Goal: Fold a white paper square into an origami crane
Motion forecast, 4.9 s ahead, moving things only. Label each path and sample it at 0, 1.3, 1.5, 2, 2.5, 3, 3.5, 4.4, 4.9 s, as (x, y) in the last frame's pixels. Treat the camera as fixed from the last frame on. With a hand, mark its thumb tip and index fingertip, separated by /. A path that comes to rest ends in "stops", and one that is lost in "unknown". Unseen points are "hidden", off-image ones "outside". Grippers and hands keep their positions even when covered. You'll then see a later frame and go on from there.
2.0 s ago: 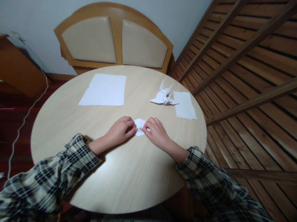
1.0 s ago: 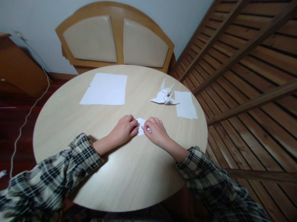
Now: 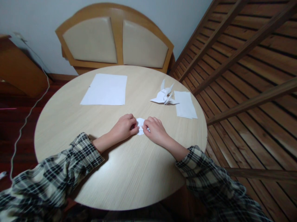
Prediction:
left hand: (138, 128)/(134, 129) (132, 127)/(135, 128) (131, 127)/(134, 129) (133, 132)/(140, 130) (134, 133)/(140, 130) (132, 134)/(140, 130) (132, 134)/(139, 130) (136, 138)/(139, 133) (138, 138)/(142, 133)
right hand: (144, 126)/(144, 129) (144, 127)/(144, 129) (144, 126)/(145, 129) (144, 126)/(145, 128) (144, 126)/(145, 129) (145, 127)/(145, 124) (151, 127)/(145, 127) (142, 128)/(144, 124) (144, 127)/(144, 125)

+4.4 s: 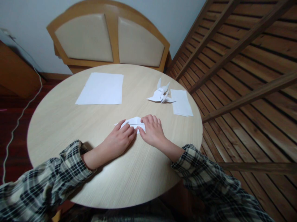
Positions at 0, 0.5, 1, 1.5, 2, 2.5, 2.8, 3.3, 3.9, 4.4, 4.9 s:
left hand: (133, 137)/(136, 131) (135, 136)/(139, 132) (136, 136)/(137, 133) (132, 136)/(133, 133) (127, 137)/(128, 134) (128, 136)/(133, 128) (131, 132)/(135, 127) (134, 131)/(132, 123) (133, 130)/(135, 122) (136, 134)/(136, 127) (131, 137)/(136, 126)
right hand: (139, 127)/(141, 122) (141, 126)/(141, 123) (141, 125)/(141, 123) (140, 126)/(141, 123) (141, 126)/(141, 123) (146, 124)/(140, 121) (148, 124)/(138, 121) (143, 127)/(137, 126) (141, 130)/(136, 129) stops

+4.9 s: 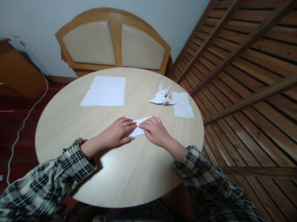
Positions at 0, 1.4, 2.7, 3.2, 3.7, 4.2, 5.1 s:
left hand: (133, 138)/(138, 127) (134, 134)/(136, 134) (133, 129)/(132, 131) stops
right hand: (144, 129)/(137, 129) (140, 136)/(139, 133) (141, 130)/(142, 131) stops

